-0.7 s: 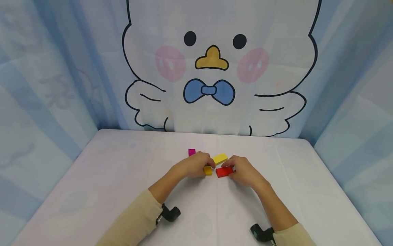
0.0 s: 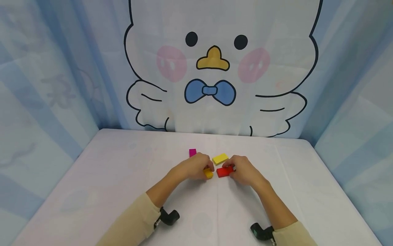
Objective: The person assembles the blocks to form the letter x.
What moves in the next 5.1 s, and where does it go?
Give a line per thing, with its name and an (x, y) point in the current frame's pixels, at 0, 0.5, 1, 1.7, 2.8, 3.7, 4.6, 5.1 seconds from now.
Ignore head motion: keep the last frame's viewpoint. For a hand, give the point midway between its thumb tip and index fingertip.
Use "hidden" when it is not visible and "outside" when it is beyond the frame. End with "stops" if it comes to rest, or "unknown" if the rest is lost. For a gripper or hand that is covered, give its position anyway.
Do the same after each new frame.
red rectangular block: (225, 172) (225, 172) (225, 172) (225, 171) (224, 171) (226, 174) (229, 178) (228, 182)
left hand: (213, 175) (214, 180) (215, 182) (206, 188) unknown
right hand: (227, 170) (227, 170) (228, 170) (227, 170) (226, 169) (229, 173) (230, 178) (230, 182)

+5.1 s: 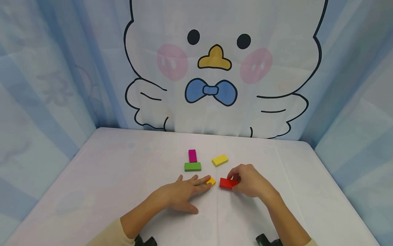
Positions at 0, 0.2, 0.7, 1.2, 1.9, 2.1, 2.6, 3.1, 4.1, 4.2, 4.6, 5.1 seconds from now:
red rectangular block: (228, 184) (228, 186) (226, 189) (227, 190) (226, 191) (225, 191) (222, 192) stops
right hand: (230, 184) (230, 186) (230, 190) (227, 189) (227, 190) (225, 190) (222, 191) stops

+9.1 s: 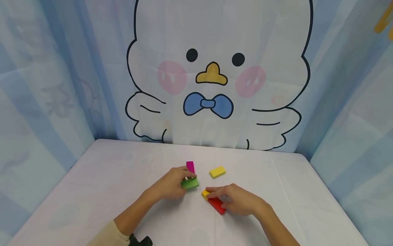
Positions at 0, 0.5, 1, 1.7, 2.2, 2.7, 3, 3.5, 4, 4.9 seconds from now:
green rectangular block: (190, 184) (191, 188) (193, 193) (194, 201) (195, 202) stops
left hand: (193, 184) (194, 188) (195, 192) (197, 200) (199, 201) stops

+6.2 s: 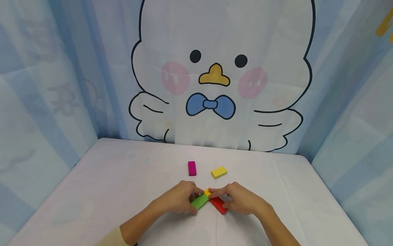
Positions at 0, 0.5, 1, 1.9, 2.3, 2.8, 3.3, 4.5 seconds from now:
left hand: (203, 202) (201, 202) (197, 195) (207, 200) (207, 202) (207, 202) (207, 202) (205, 206)
right hand: (216, 200) (217, 200) (218, 198) (222, 192) (222, 191) (225, 189) (226, 183) (222, 171)

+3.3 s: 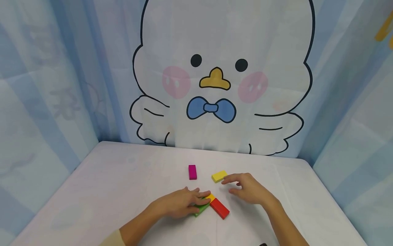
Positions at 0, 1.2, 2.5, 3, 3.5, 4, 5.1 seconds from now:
yellow rectangular block: (219, 176) (219, 176) (220, 177) (220, 178) (220, 182) (220, 186) (219, 190)
right hand: (226, 187) (223, 174) (222, 174) (222, 176) (222, 180) (221, 183) (220, 188)

